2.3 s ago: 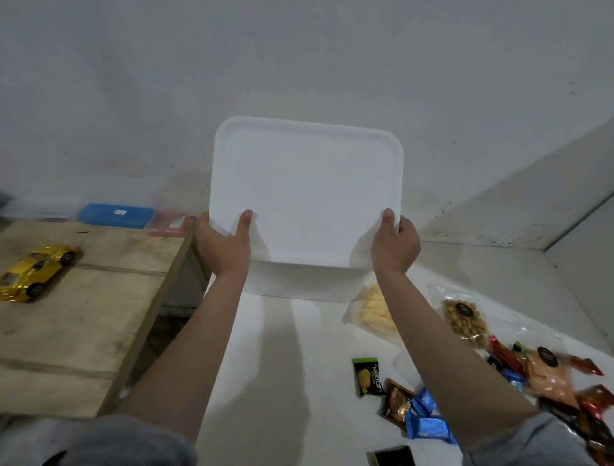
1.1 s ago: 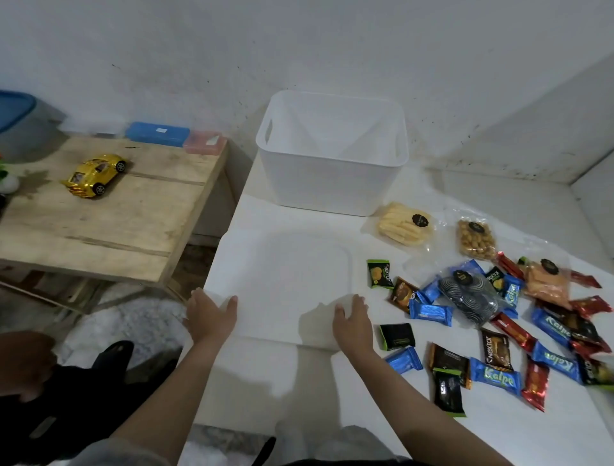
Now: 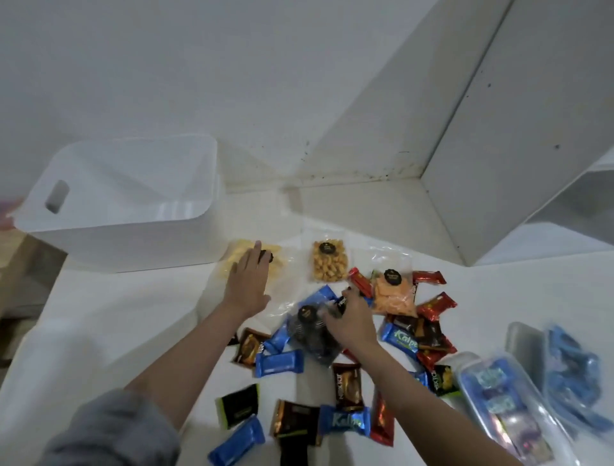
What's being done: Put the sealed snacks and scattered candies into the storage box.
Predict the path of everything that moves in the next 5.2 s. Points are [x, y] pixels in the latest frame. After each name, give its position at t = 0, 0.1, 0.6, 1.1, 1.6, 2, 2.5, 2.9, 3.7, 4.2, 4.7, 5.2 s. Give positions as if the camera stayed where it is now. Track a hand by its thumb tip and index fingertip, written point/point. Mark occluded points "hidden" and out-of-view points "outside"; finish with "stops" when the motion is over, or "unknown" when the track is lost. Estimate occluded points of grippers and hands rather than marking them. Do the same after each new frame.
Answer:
clear bag of yellow snack sticks: [248, 259] [250, 261] [268, 247] [210, 206] [155, 161] [214, 197] [221, 200] [223, 216] [223, 216] [209, 199] [202, 196] [202, 196]
clear bag of dark swirl snacks: [313, 331] [313, 331] [322, 319] [292, 265] [225, 217] [252, 200] [246, 190] [173, 171] [195, 206] [187, 210] [185, 201] [185, 201]
left hand: [271, 294]/[264, 249] [275, 289]/[269, 241] [275, 259]/[267, 236] [198, 195]/[198, 184] [144, 141]/[144, 139] [204, 187]/[199, 178] [206, 211]/[191, 168] [153, 157]/[170, 170] [189, 187]/[185, 202] [190, 174]/[192, 183] [235, 207]/[238, 199] [376, 277]/[369, 280]
right hand: [321, 308]/[340, 296] [316, 320]/[336, 303] [325, 319]/[336, 310] [287, 255]/[302, 245] [240, 199]/[238, 199] [266, 182]/[266, 184] [260, 172]/[258, 171] [183, 144]/[182, 151] [191, 167]/[184, 150] [189, 173]/[198, 155] [275, 250]/[291, 232] [392, 243]/[397, 236]

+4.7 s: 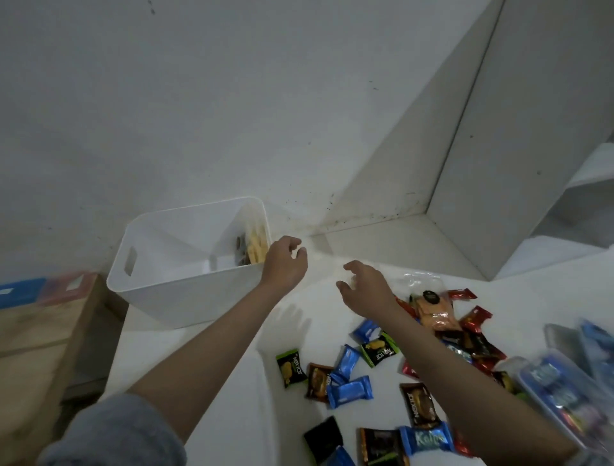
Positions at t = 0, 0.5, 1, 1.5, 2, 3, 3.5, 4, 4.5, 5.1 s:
clear bag of orange snacks: [436, 310] [436, 310] [427, 318] [381, 328] [291, 281] [202, 256] [212, 262] [203, 261] [218, 259] [218, 259]
clear bag of golden nut-like snacks: [372, 284] [372, 284] [372, 288] [363, 271] [328, 236] [217, 245] [218, 250] [225, 253] [225, 253] hidden
left hand: [302, 248]/[300, 242] [421, 297]/[416, 301] [422, 315]/[411, 310] [381, 333]/[371, 324] [306, 268]/[271, 264] [202, 257]/[200, 241] [207, 269]/[210, 256] [212, 251]/[207, 245] [343, 271]/[322, 251] [590, 425]/[561, 421]
right hand: [338, 281]/[345, 265] [427, 266]/[428, 261] [382, 270]/[399, 277] [368, 271]/[372, 270] [332, 220]/[333, 221] [218, 228]/[212, 230] [223, 236]/[219, 233] [229, 224]/[227, 219] [360, 238]/[353, 249] outside

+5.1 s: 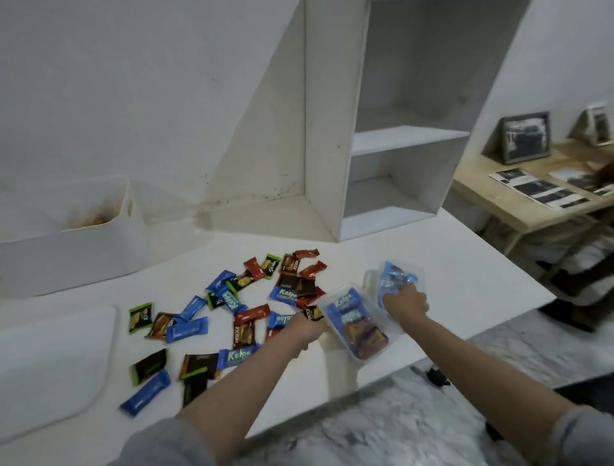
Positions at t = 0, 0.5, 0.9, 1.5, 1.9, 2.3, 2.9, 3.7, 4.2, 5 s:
clear container of assorted wafer bars: [354, 324] [351, 326] [352, 327] [342, 352] [360, 357] [356, 342] [215, 278] [25, 242] hidden hidden
clear container of light blue packets: [398, 282] [398, 289] [396, 282] [351, 317] [356, 313] [348, 299] [204, 233] [9, 201] [54, 245] [58, 240]
left hand: [329, 319]/[317, 321] [356, 346]/[339, 346] [355, 350]/[342, 340] [329, 315]/[353, 334] [353, 311]/[349, 329] [348, 309]/[335, 315] [172, 235]/[176, 251] outside [21, 244]/[23, 245] [20, 223]/[12, 225]
right hand: [389, 294]/[398, 293] [409, 316]/[414, 319] [422, 311]/[422, 308] [385, 328]/[391, 317] [376, 310]/[378, 320] [363, 301]/[369, 313] [182, 232]/[213, 249] outside/[3, 205] [40, 243]/[37, 250] [42, 231]/[57, 232]

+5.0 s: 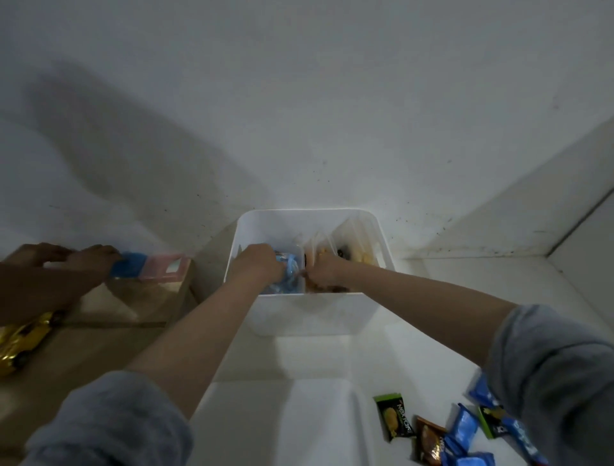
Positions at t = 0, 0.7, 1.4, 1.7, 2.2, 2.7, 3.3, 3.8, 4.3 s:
clear container of light blue packets: [286, 272] [278, 263] stops
bunch of black, green and blue candies: hidden hidden outside outside outside outside [502, 455] [427, 334] [326, 257]
bunch of blue and brown candies: hidden hidden outside outside outside outside [606, 429] [522, 338] [392, 240]
left hand: [284, 263]/[269, 260] [465, 465]/[414, 415] outside/[475, 457] outside/[469, 433] outside/[482, 454] outside/[484, 462] outside/[490, 439] [444, 339]/[409, 322] [350, 249]/[329, 252]
right hand: [300, 275]/[305, 274] [511, 424]/[527, 407] outside/[593, 452] outside/[570, 420] outside/[570, 428] outside [592, 440]/[603, 424] [509, 339]/[512, 323] [376, 234]/[374, 237]

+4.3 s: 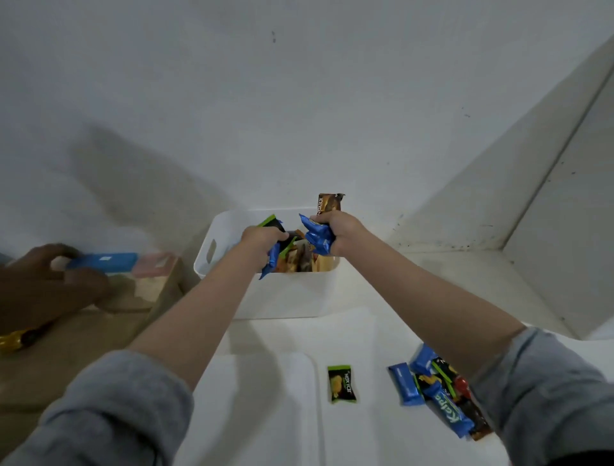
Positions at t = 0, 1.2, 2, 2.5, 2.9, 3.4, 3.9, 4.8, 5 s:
bunch of blue and green candies: hidden hidden [420, 377] [422, 363] [424, 367] [423, 368] [355, 291] hidden hidden
bunch of black and green candies: hidden hidden [523, 413] [507, 359] [508, 368] [521, 361] [409, 291] hidden hidden
left hand: [291, 234]/[278, 239] [326, 311]/[323, 310] [458, 400]/[399, 360] [450, 377]/[425, 358] [450, 380]/[424, 370] [427, 387]/[413, 370] [355, 301]/[343, 291] [297, 252]/[291, 251] [311, 302]/[303, 298]
right hand: [308, 221]/[307, 223] [390, 310]/[391, 304] [480, 425]/[505, 389] [495, 390]/[485, 341] [507, 382]/[502, 372] [515, 359]/[525, 368] [405, 285]/[412, 296] [348, 232]/[344, 245] [373, 286]/[375, 288]

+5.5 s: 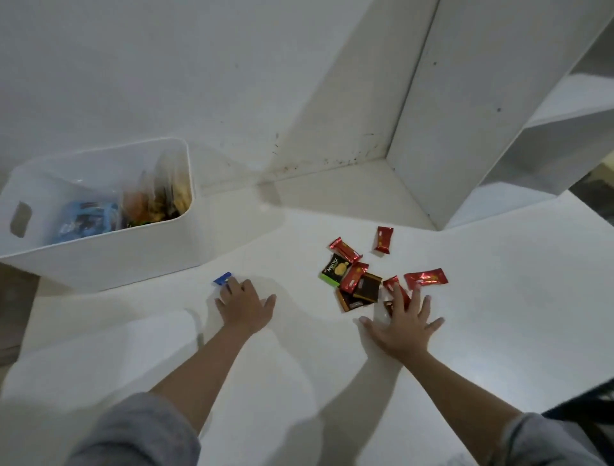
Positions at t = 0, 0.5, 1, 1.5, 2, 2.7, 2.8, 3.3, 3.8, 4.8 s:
bunch of red, black and blue candies: [347, 274] [345, 270] [336, 266] [338, 271] [334, 284] [183, 240] [149, 218] [120, 202] hidden hidden
bunch of red and brown candies: [403, 291] [413, 273] [391, 247] [388, 265] [402, 285] [249, 246] [217, 226] [143, 193] hidden hidden
left hand: [272, 294]/[246, 284] [373, 292]/[346, 256] [347, 281]/[334, 265] [357, 287]/[341, 271] [341, 297]/[337, 289] [197, 237]/[191, 240] [163, 213]/[154, 211] [98, 152]/[117, 181] [133, 204]/[136, 216] [263, 332]/[236, 311]
right hand: [360, 317]/[396, 284] [386, 300]/[403, 258] [375, 275]/[370, 242] [377, 273]/[387, 266] [391, 283]/[396, 282] [243, 224]/[251, 232] [210, 202]/[221, 211] [131, 152]/[142, 172] [179, 180]/[183, 194] [265, 287]/[279, 266]

